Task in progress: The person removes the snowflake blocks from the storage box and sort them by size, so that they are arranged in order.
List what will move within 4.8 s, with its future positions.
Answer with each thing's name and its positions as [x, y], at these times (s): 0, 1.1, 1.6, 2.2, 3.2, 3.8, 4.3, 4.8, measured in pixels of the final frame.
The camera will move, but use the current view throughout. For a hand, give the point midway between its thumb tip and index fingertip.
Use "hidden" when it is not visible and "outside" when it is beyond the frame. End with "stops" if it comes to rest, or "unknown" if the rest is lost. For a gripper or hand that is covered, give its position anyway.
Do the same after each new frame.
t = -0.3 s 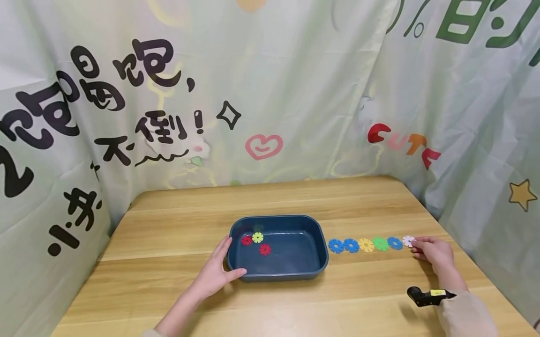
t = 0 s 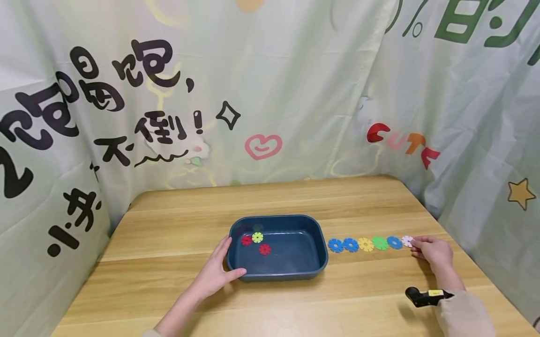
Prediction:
right hand: [420, 244] [421, 244] [421, 241] [400, 221] [339, 207] [296, 215] [277, 225] [271, 239]

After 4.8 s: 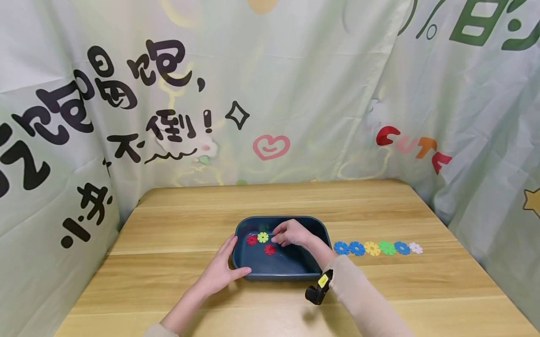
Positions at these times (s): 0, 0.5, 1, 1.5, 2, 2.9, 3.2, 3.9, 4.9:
red snowflake block: [270, 249] [270, 249] [269, 249] [271, 248] [271, 248] [275, 246] [283, 241] [318, 223] [395, 231]
right hand: [276, 239] [273, 246] [273, 250] [276, 250] [275, 247] [280, 244] [290, 238] [323, 223] [406, 231]

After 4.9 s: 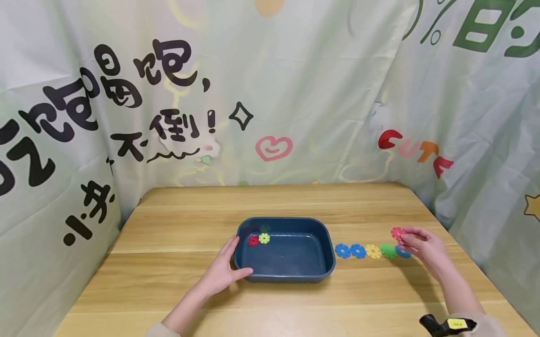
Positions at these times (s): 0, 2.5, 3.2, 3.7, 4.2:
red snowflake block: [397, 234] hidden [430, 251] stops

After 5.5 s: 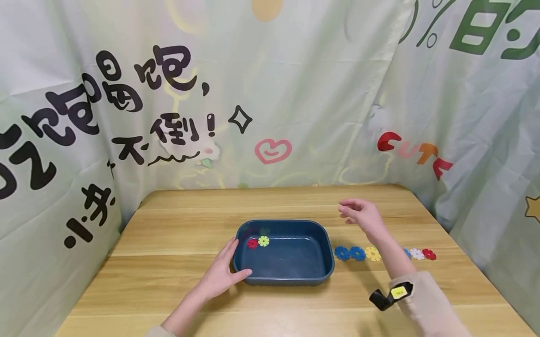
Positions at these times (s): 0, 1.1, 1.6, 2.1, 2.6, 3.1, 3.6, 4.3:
right hand: [345, 206] [272, 230] [268, 236] [267, 245] [268, 253] [268, 253] [269, 251] [275, 241]

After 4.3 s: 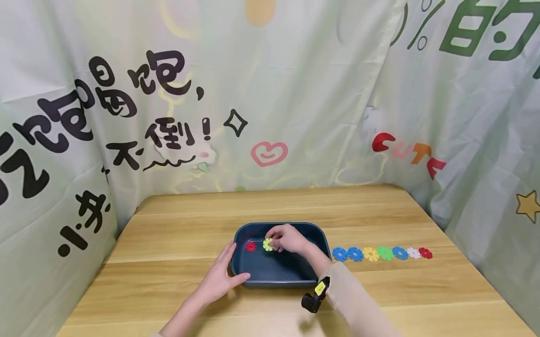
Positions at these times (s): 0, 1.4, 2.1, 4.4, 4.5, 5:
yellow-green snowflake block: [268, 244] [341, 231] [383, 239] [438, 251] stops
right hand: [272, 243] [347, 230] [390, 237] [452, 253] stops

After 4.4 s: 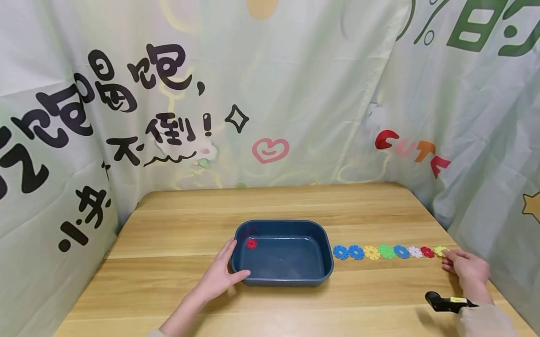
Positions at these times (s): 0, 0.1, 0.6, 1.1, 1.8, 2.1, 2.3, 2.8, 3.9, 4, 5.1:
right hand: [454, 252] [454, 252] [452, 254] [451, 253] [452, 255] [456, 255] [456, 254] [459, 249] [373, 208] [364, 207] [278, 223]

